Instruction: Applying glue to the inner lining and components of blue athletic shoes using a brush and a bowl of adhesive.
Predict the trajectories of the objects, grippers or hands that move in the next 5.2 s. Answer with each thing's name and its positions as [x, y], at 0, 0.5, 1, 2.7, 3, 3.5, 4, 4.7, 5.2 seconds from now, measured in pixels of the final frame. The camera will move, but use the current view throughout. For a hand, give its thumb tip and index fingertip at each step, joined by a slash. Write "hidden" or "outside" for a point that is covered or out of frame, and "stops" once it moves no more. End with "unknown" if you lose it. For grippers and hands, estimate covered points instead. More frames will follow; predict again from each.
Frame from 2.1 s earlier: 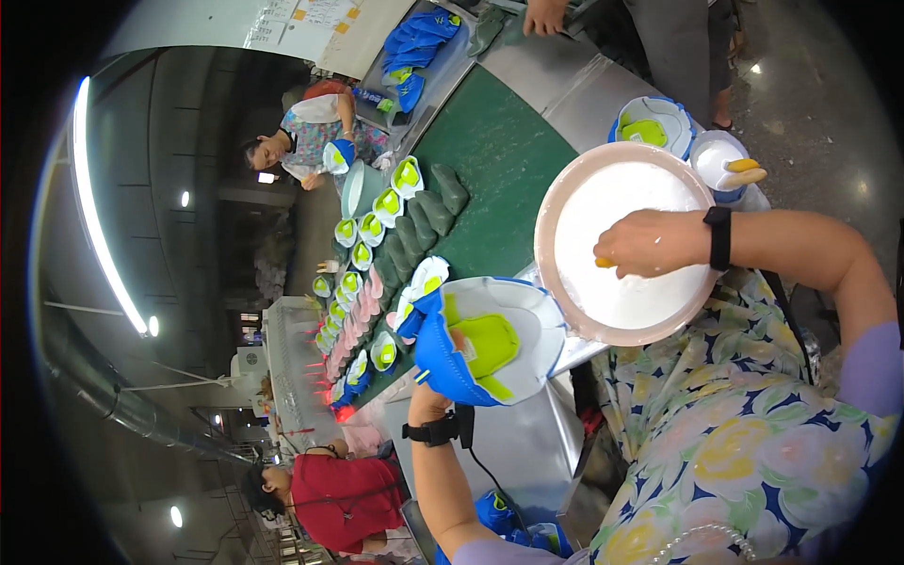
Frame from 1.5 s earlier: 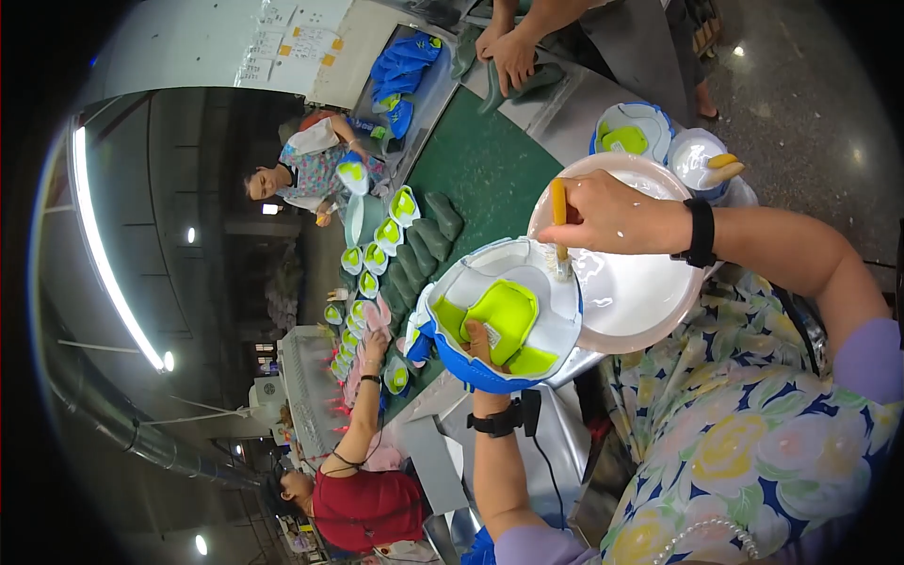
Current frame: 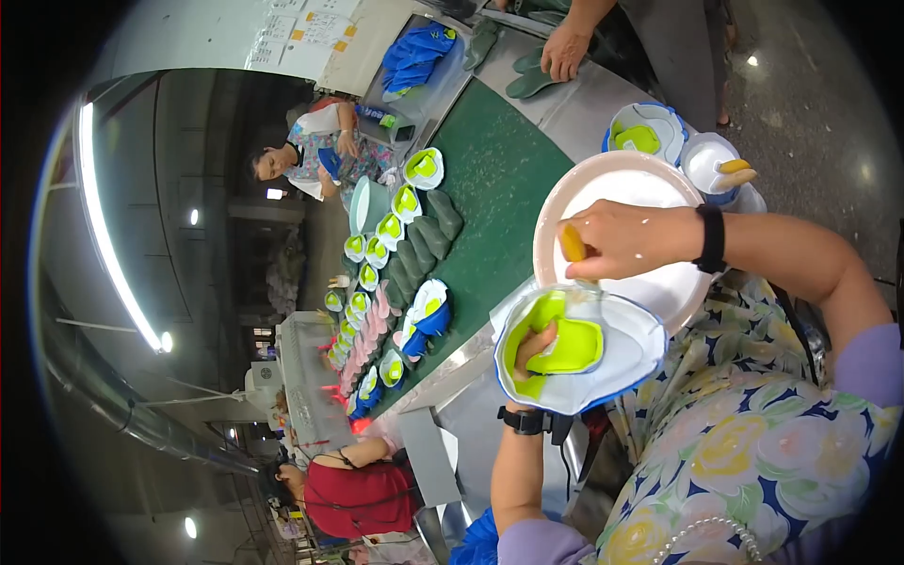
yellow-handled glue brush: [576, 257] [589, 253] [658, 220] [657, 260] [668, 254] [651, 246] [608, 285] [554, 216] [581, 261]
blue shoe upper with green tongue: [579, 349] [506, 331] [436, 292] [434, 309] stops
blue shoe upper with green tongue: hidden hidden hidden [463, 558] [423, 486] [489, 408] [459, 410] [520, 319] [510, 311]
blue shoe upper with green tongue: hidden hidden hidden [485, 540] [456, 497] [516, 413] [484, 411] stops
left hand: [554, 330]/[551, 307] [479, 330]/[479, 314] [445, 297]/[440, 298] [491, 542]/[479, 545] [430, 492]/[422, 494] [479, 423]/[462, 422] [449, 419]/[437, 411] [504, 326]/[515, 308] [506, 325]/[493, 305]
right hand: [567, 273]/[573, 258] [598, 270]/[596, 253] [665, 216]/[662, 202] [650, 234]/[649, 227] [669, 244]/[665, 229] [647, 242]/[650, 231] [613, 304]/[613, 286] [547, 239]/[562, 221] [567, 268]/[584, 262]

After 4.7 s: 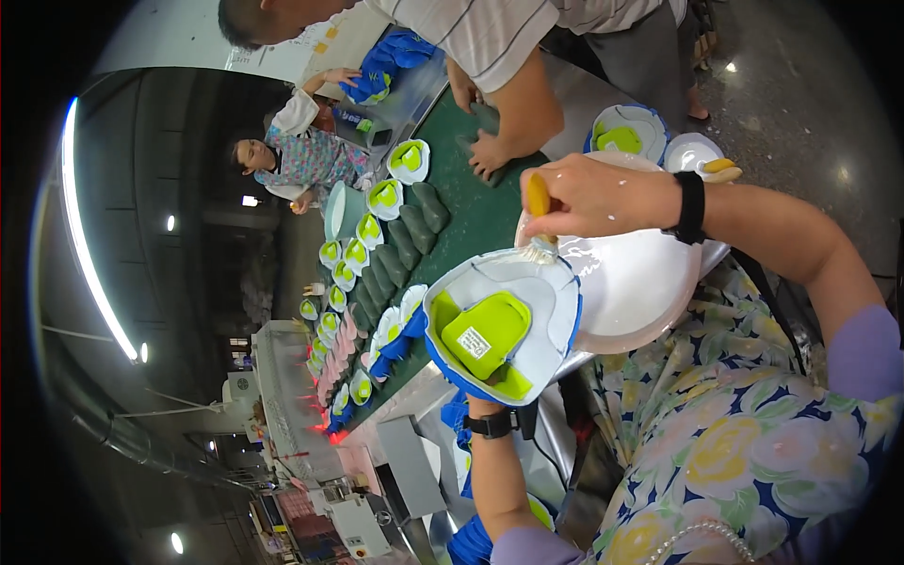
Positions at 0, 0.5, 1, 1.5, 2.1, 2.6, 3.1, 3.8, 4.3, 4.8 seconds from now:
yellow-handled glue brush: [538, 216] [566, 263] [545, 297] [538, 263] [555, 263] [613, 236] [581, 285] [584, 311] [548, 224] [578, 229]
blue shoe upper with green tongue: [501, 325] [490, 317] [534, 358] [562, 358] [494, 334] [431, 285] [409, 310] stops
blue shoe upper with green tongue: [456, 415] [456, 415] [456, 415] [456, 415] [456, 415] [456, 415] [472, 423] [401, 424] [533, 330] [498, 309]
left hand: [484, 332]/[495, 314] [487, 331]/[472, 310] [498, 340]/[515, 323] [505, 346]/[526, 328] [466, 343]/[464, 323] [436, 308]/[430, 301] [458, 429]/[451, 398] [374, 440]/[379, 418] [467, 320]/[481, 292] [483, 331]/[451, 309]
right hand: [531, 241]/[546, 222] [551, 271]/[568, 265] [551, 311]/[547, 288] [539, 284]/[544, 261] [563, 280]/[560, 261] [620, 239]/[618, 227] [588, 288]/[587, 273] [592, 321]/[589, 307] [554, 243]/[559, 222] [563, 227]/[580, 221]

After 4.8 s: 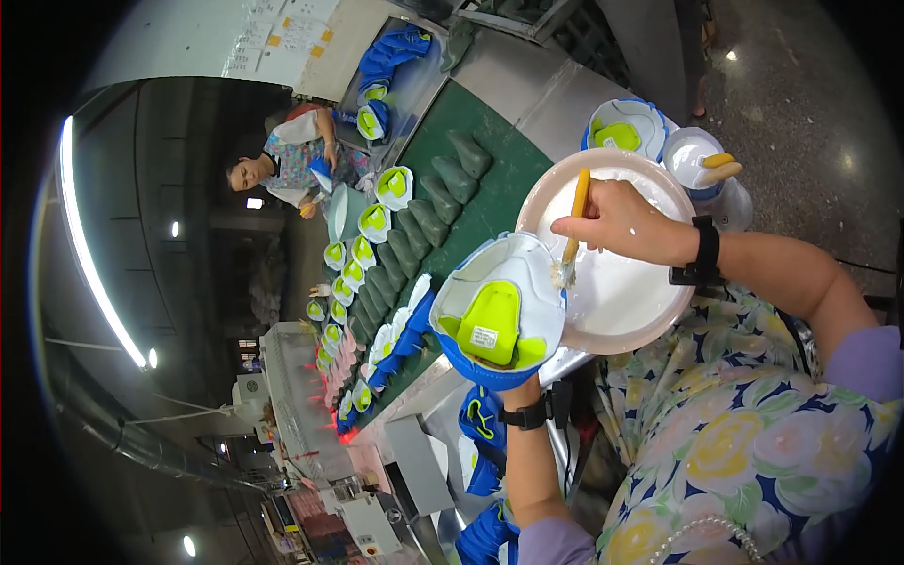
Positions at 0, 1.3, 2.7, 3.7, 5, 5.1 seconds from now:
yellow-handled glue brush: [575, 229] [544, 258] [578, 233] [570, 287] [563, 240] [565, 256]
blue shoe upper with green tongue: [497, 311] [569, 344] [461, 301] [426, 302] stops
blue shoe upper with green tongue: [482, 415] [482, 415] [482, 415] [507, 391] [499, 313] [496, 312]
left hand: [483, 332]/[452, 310] [527, 341]/[539, 317] [453, 315]/[454, 310] [533, 416]/[518, 389] [481, 338]/[459, 323] [476, 335]/[453, 323]
right hand: [560, 228]/[577, 221] [542, 275]/[547, 256] [579, 237]/[584, 224] [570, 304]/[575, 285] [547, 241]/[565, 228] [551, 258]/[569, 251]

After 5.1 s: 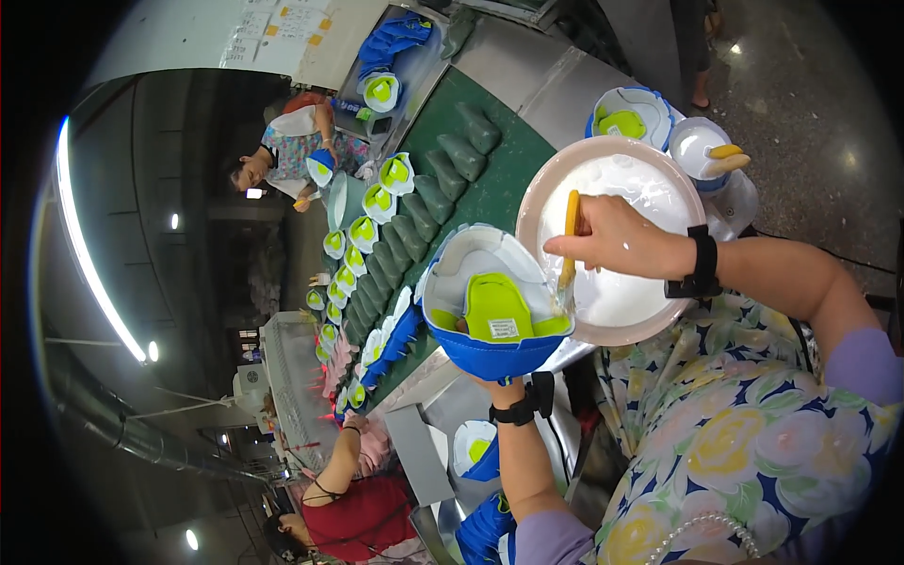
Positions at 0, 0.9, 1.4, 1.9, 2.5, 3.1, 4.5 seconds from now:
yellow-handled glue brush: [569, 246] [544, 260] [549, 261] [597, 230] [634, 226] [592, 294] [573, 244]
blue shoe upper with green tongue: [497, 302] [556, 337] [557, 344] [472, 296] [432, 276] stops
blue shoe upper with green tongue: [476, 451] [476, 451] [476, 451] [476, 451] [476, 451] [517, 385] [502, 298]
left hand: [477, 326]/[453, 313] [532, 331]/[535, 310] [513, 334]/[508, 316] [466, 309]/[466, 301] [457, 344]/[455, 337] [494, 423]/[500, 407] [472, 319]/[447, 306]
right hand: [555, 249]/[572, 241] [540, 280]/[543, 262] [559, 279]/[556, 257] [607, 236]/[604, 218] [639, 218]/[634, 206] [593, 306]/[592, 289] [559, 243]/[577, 233]

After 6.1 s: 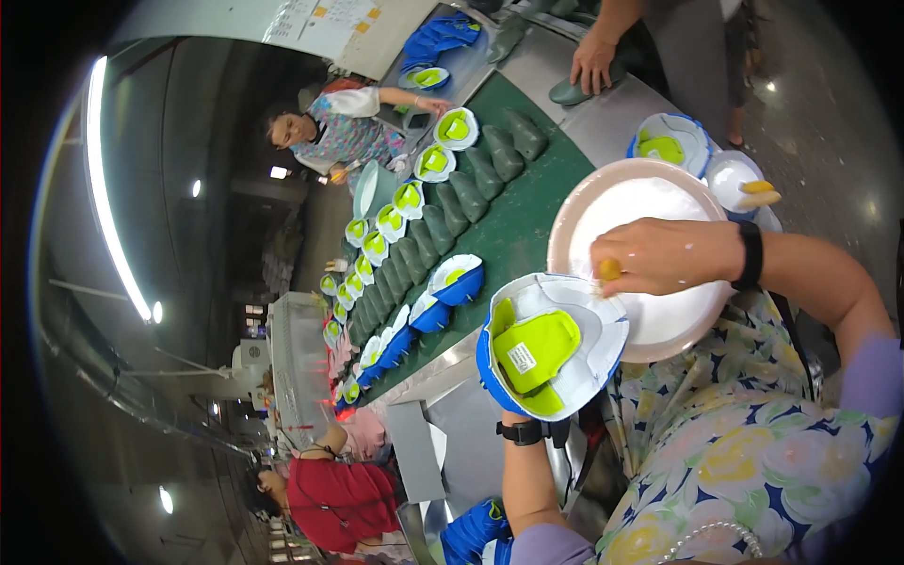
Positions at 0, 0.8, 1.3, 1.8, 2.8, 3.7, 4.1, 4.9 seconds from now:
yellow-handled glue brush: [609, 274] [662, 267] [635, 296] [624, 290] [591, 224] [610, 270] [593, 287] [594, 254]
blue shoe upper with green tongue: [551, 346] [471, 265] stops
blue shoe upper with green tongue: [545, 525] [545, 525] [529, 535] [470, 442] [515, 359] [520, 301] [565, 353] [584, 348]
left hand: [501, 339]/[507, 319] [457, 326]/[460, 316] [512, 517]/[492, 499] [455, 461]/[440, 444] [461, 336]/[491, 319] [475, 333]/[459, 306] [538, 327]/[557, 308] [519, 330]/[538, 309]
right hand: [612, 300]/[606, 278] [672, 256]/[663, 243] [643, 290]/[641, 280] [623, 298]/[627, 284] [593, 238]/[594, 221] [597, 263]/[612, 262] [592, 312]/[590, 284] [598, 276]/[603, 260]

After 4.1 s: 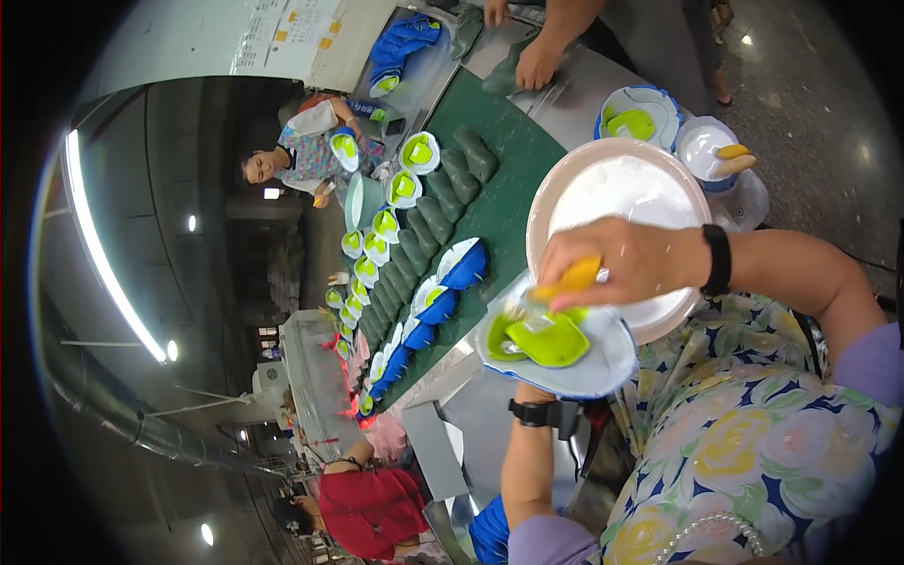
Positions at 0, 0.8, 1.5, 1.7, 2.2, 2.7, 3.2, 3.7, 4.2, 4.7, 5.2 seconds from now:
yellow-handled glue brush: [559, 287] [563, 249] [570, 212] [619, 204] [645, 230] [644, 254] [642, 277] [644, 257] [609, 243] [592, 305] [596, 253]
blue shoe upper with green tongue: [555, 343] [574, 336] [504, 304] [476, 266] [449, 274] stops
blue shoe upper with green tongue: hidden hidden hidden hidden hidden [590, 542] [590, 542] [590, 542] [530, 433] [518, 435] [496, 402]
blue shoe upper with green tongue: hidden hidden hidden hidden hidden [547, 549] [447, 439] [493, 394] [492, 391] [492, 391] hidden
left hand: [528, 320]/[546, 299] [511, 324]/[528, 301] [481, 314]/[481, 297] [482, 277]/[477, 268] [450, 337]/[444, 330] [541, 551]/[534, 555] [448, 448]/[450, 440] [492, 428]/[494, 420] [488, 437]/[471, 409] [508, 452]/[501, 438] [435, 411]/[444, 384]
right hand: [560, 311]/[557, 284] [570, 271]/[573, 254] [570, 224]/[575, 201] [621, 202]/[623, 186] [649, 211]/[642, 203] unknown

